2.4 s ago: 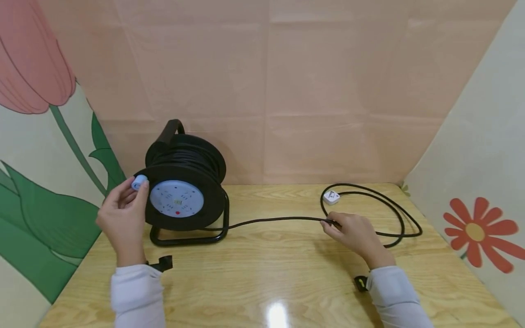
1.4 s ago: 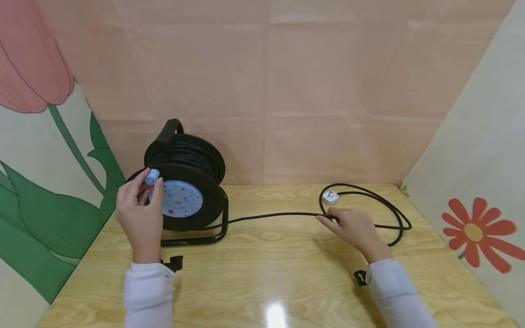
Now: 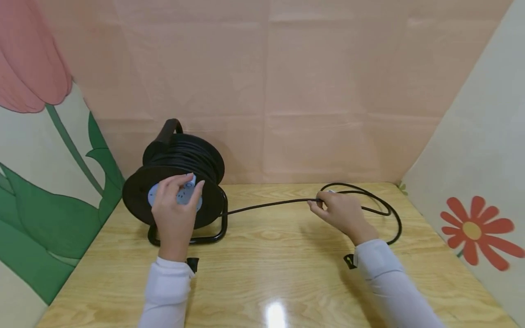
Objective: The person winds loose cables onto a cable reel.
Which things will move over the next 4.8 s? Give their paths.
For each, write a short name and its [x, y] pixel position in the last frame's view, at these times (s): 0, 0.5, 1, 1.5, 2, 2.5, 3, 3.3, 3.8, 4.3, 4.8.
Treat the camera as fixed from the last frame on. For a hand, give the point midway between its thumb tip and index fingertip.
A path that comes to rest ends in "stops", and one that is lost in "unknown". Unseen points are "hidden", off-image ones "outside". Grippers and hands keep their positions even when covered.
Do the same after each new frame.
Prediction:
black power cable with white plug: [316, 200] [311, 199] [300, 197] [296, 198] [299, 197] [303, 196] [293, 198] [318, 197] [313, 202] [312, 201] [312, 195]
left hand: [212, 180] [226, 188] [229, 196] [230, 208] [227, 221] [221, 228] [214, 233] [205, 236] [194, 235] stops
right hand: [329, 207] [321, 206] [309, 201] [303, 202] [306, 201] [311, 200] [302, 202] [293, 208] [285, 209] [287, 212] [319, 205]

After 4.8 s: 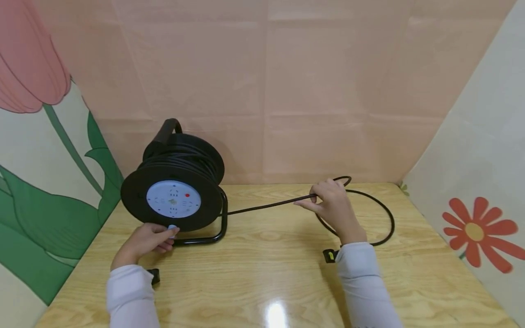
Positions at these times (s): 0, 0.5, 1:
black power cable with white plug: [312, 196] [325, 191] hidden
right hand: [319, 205] [336, 196] unknown

